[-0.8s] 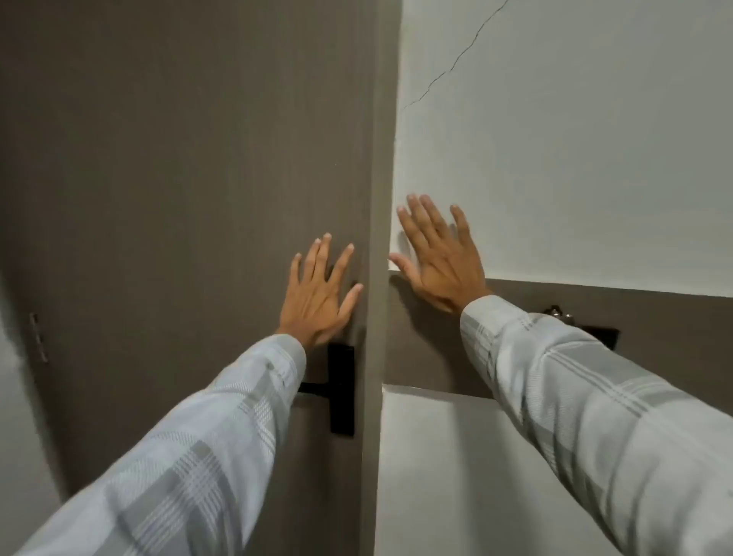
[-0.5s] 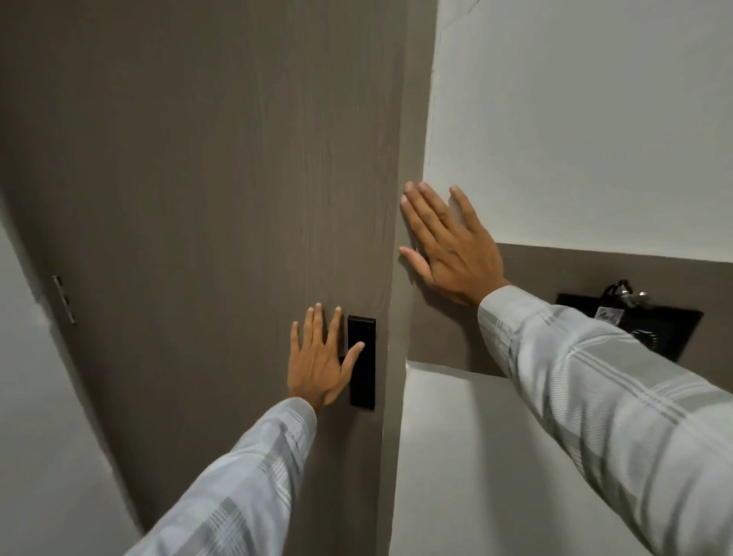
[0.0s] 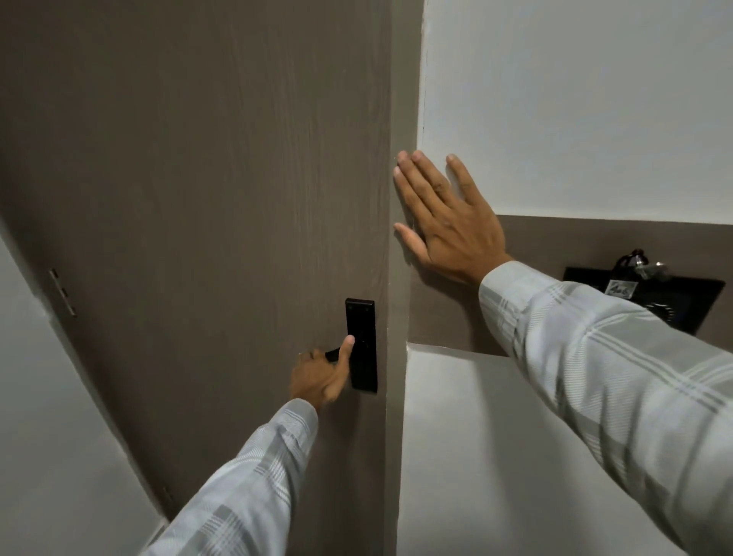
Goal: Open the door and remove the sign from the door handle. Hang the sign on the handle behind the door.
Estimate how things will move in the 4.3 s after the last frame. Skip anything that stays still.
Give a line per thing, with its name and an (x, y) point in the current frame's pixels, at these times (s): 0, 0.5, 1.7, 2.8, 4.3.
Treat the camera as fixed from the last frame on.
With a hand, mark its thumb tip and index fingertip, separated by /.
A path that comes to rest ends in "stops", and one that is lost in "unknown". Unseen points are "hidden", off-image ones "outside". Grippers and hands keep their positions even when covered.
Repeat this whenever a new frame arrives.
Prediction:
brown wooden door with black handle: (231, 261) (218, 260) (191, 333) (115, 472) hidden
white door hanger sign: hidden hidden (301, 453) outside outside
left hand: (349, 338)/(325, 358) (340, 356)/(308, 357) (244, 445)/(176, 390) outside outside
right hand: (396, 221)/(400, 162) (405, 219)/(401, 160) (318, 490)/(324, 410) outside outside

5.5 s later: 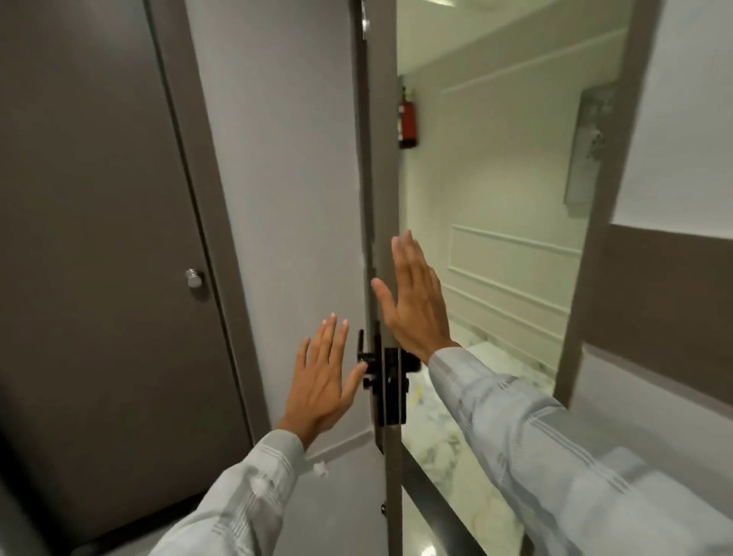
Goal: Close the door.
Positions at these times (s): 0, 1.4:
brown wooden door with black handle: (385, 281) (456, 252)
left hand: (361, 364)/(342, 320) (508, 357)/(508, 317)
right hand: (378, 283)/(395, 241) (562, 251)/(560, 212)

